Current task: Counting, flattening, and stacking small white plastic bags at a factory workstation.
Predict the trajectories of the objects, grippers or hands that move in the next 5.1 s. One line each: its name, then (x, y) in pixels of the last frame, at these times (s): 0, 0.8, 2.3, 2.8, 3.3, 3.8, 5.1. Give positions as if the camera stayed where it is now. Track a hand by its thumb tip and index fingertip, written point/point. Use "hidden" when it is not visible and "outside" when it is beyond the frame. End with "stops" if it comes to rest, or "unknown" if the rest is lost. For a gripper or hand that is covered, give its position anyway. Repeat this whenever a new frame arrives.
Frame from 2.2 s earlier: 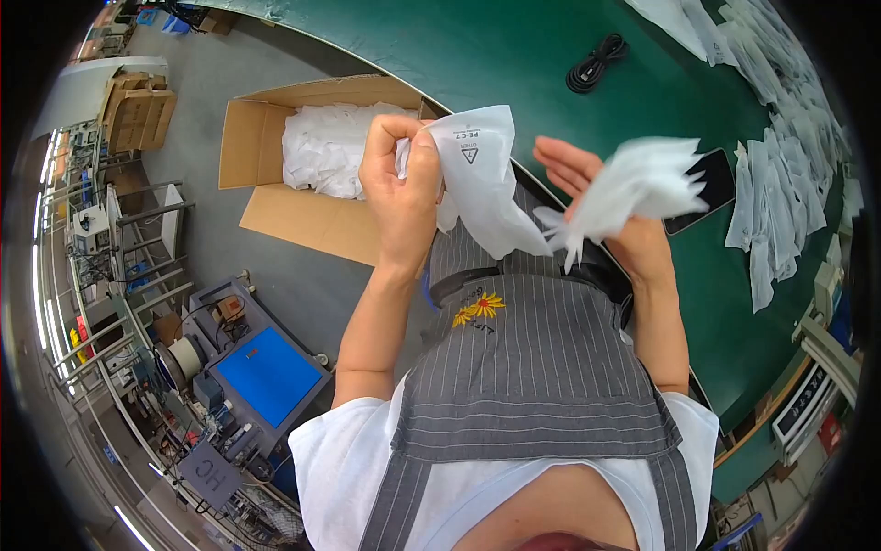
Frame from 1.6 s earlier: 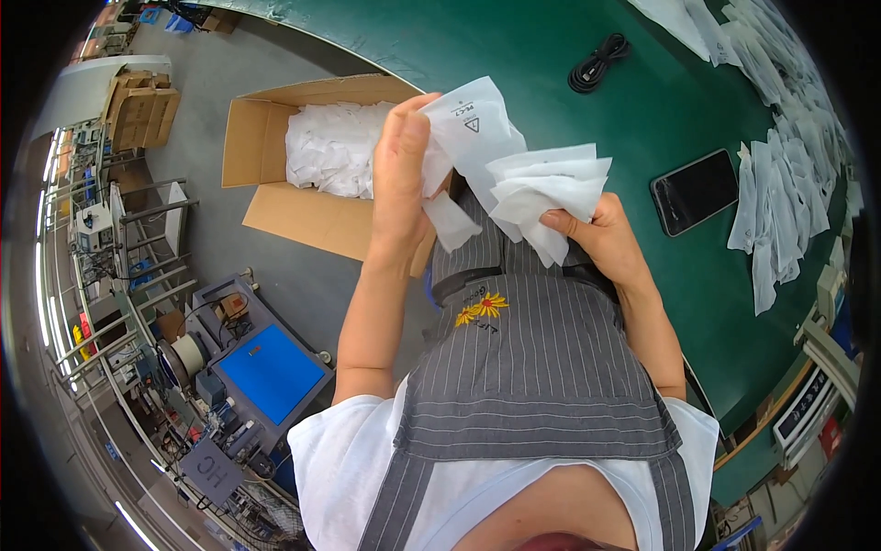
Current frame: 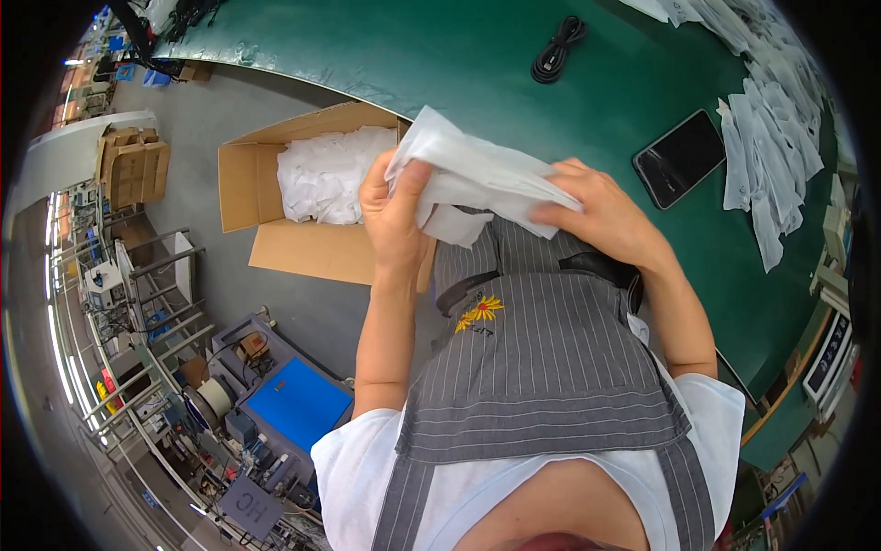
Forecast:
stack of white plastic bags: (485, 174) (500, 198) (583, 181) (547, 231) (520, 184) (527, 222) (573, 154)
white plastic bag: (452, 223) (454, 231) (445, 208) (401, 175) (445, 194) (498, 173) (509, 156)
left hand: (423, 168)/(423, 151) (442, 186)/(444, 168) (378, 128)/(422, 114) (284, 185)/(311, 132) (411, 161)/(393, 126) (503, 185)/(503, 161) (510, 189)/(512, 183)
right hand: (543, 209)/(536, 197) (533, 138)/(526, 142) (575, 166)/(548, 141) (537, 202)/(506, 178) (548, 185)/(530, 168) (560, 196)/(528, 187) (570, 140)/(561, 120)

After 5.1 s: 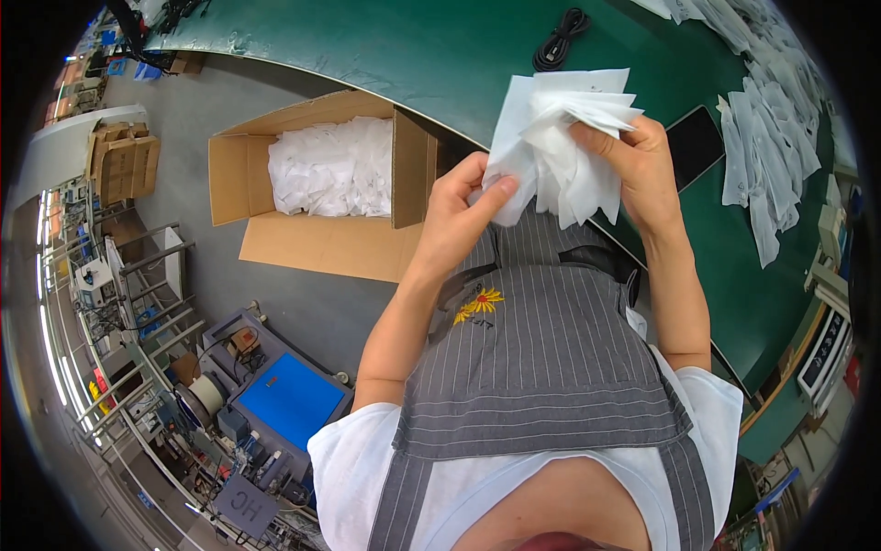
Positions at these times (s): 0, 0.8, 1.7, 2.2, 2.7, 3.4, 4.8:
stack of white plastic bags: (578, 145) (581, 161) (497, 147) (517, 121) (447, 45) (425, 29) (425, 29)
coiled black cable: (559, 39) (559, 39) (559, 39) (559, 39) (549, 28) (437, 30) (437, 30)
left hand: (513, 179)/(514, 173) (464, 148)/(478, 142) (491, 145)/(486, 118) (454, 104)/(443, 81) (396, 40)/(391, 37) (356, 124)/(356, 121) (442, 140)/(453, 135)
right hand: (576, 130)/(567, 110) (592, 151)/(579, 130) (515, 158)/(510, 130) (559, 130)/(560, 130) (581, 35)/(563, 15) (459, 36)/(460, 7) (499, 104)/(499, 103)

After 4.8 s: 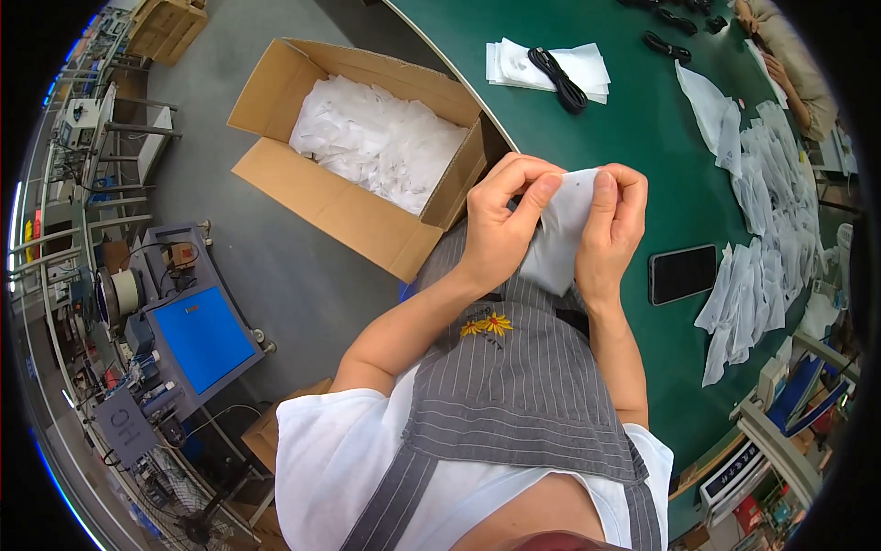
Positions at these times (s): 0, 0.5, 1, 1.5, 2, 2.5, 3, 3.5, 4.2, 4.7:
white plastic bag stack: (562, 227) (564, 231) (515, 195) (549, 166) (540, 177) (545, 185) (573, 240) (537, 214) (673, 217) (650, 259)
white plastic bag: hidden hidden hidden hidden hidden hidden (377, 143) (476, 158) (595, 225) (600, 233)
left hand: (546, 175)/(552, 176) (517, 166)/(528, 160) (500, 165)/(507, 160) (519, 162)/(519, 138) (407, 147)/(404, 144) (389, 169)/(385, 166) (354, 148)/(352, 146) (462, 165)/(470, 147) (591, 188)/(604, 183) (601, 190)/(602, 183)
right hand: (601, 174)/(597, 172) (584, 180)/(586, 174) (564, 250)/(574, 221) (531, 212)/(530, 191) (522, 181)/(512, 186) (530, 188)/(518, 188) (566, 240)/(557, 226) (557, 204)/(546, 180) (634, 229)/(627, 201) (635, 260)/(624, 245)

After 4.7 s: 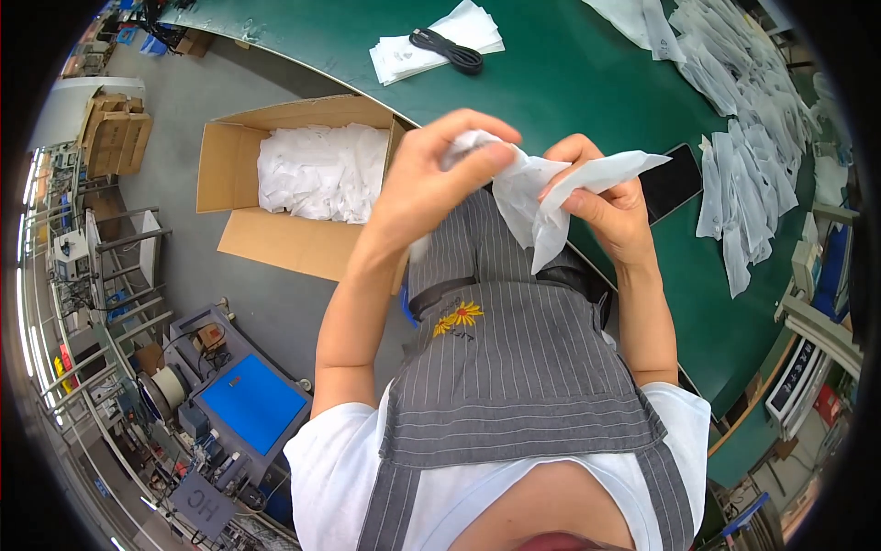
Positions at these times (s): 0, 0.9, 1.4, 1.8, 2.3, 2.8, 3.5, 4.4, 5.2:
white plastic bag stack: (585, 190) (565, 167) (568, 213) (609, 201) (543, 163) (512, 173) (503, 200) (509, 163) (505, 182)
white plastic bag: (515, 186) (508, 152) (501, 153) (517, 152) (497, 150) hidden hidden hidden hidden
white plastic bag: hidden (485, 237) (463, 215) (478, 225) (454, 228) (441, 226) (425, 223) (436, 224) (418, 227)
left hand: (495, 142)/(499, 134) (498, 152)/(496, 137) (457, 124)/(464, 123) (477, 138)/(472, 131) (482, 157)/(476, 124) (444, 148)/(446, 141) (402, 160)/(407, 152) (407, 156)/(412, 155) (423, 156)/(425, 153)
right hand: (566, 198)/(552, 186) (552, 180)/(544, 153) (556, 224)/(547, 209) (594, 203)/(582, 179) (543, 175)/(547, 169) (578, 200)/(588, 194) (611, 176)/(600, 167) (586, 185)/(577, 173) (635, 167)/(635, 137)

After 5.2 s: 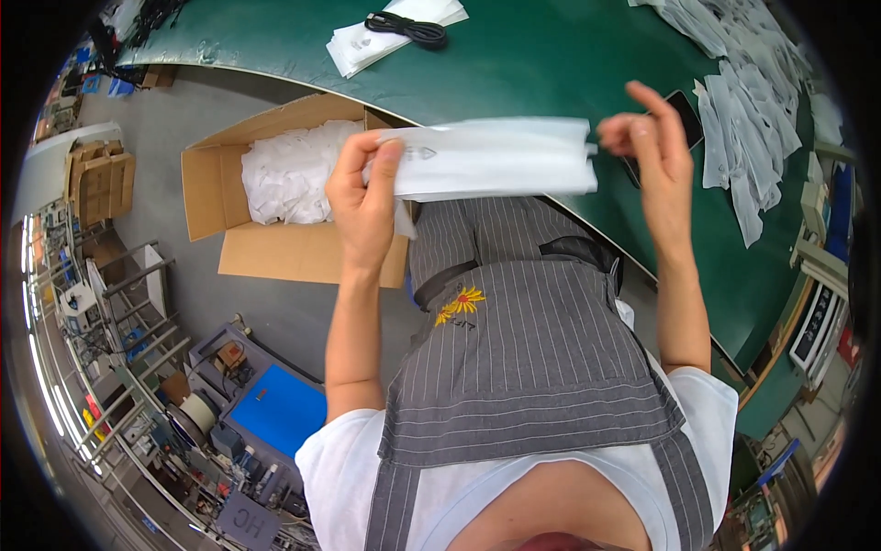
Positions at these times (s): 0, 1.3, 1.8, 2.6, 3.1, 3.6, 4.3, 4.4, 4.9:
white plastic bag stack: (489, 157) (526, 133) (537, 144) (515, 109) (523, 107) (499, 145) (425, 137) (455, 128) (452, 142)
white plastic bag: (403, 220) (458, 165) (467, 147) (470, 122) (478, 100) (464, 125) hidden hidden hidden
left hand: (395, 145)/(398, 141) (442, 114)/(440, 98) (456, 131)/(456, 127) (463, 148)/(452, 135) (450, 154)/(456, 143) (444, 118)/(445, 118) (407, 133)/(404, 126) (414, 135)/(408, 126) (361, 181)/(360, 186)
right hand: (629, 121)/(624, 88) (512, 124)/(499, 116) (514, 135)/(500, 111) (514, 90)/(505, 68) (521, 91)/(511, 74) (489, 136)/(484, 127) (470, 169)/(478, 85) (464, 161)/(463, 114) (446, 152)/(446, 143)

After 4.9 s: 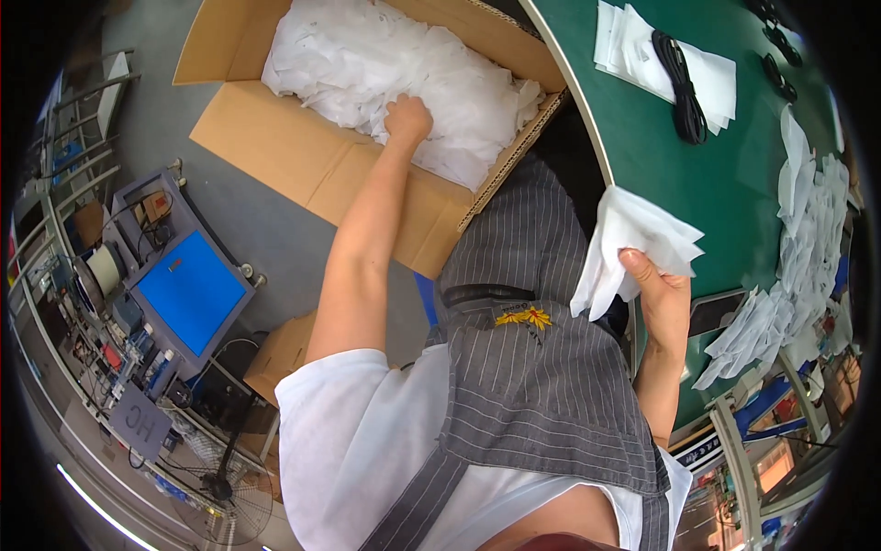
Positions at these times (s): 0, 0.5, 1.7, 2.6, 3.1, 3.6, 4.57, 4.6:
white plastic bag stack: (636, 245) (678, 272) (691, 322) (743, 310) (663, 308) (653, 288) (608, 233) (615, 235)
white plastic bag: hidden (486, 148) (691, 289) (684, 282) (692, 275) hidden hidden hidden
left hand: (425, 104)/(418, 105) (407, 129)/(436, 165) (693, 270)/(694, 262) (641, 270)/(641, 261) (695, 276)/(703, 248) (675, 265)/(692, 224) (375, 82)/(386, 74) (376, 95)/(392, 85)
right hand: (627, 251)/(625, 231) (663, 280)/(650, 229) (689, 331)/(683, 298) (729, 319)/(727, 292) (648, 313)/(647, 285) (662, 301)/(708, 236) (600, 243)/(587, 232) (602, 246)/(590, 234)

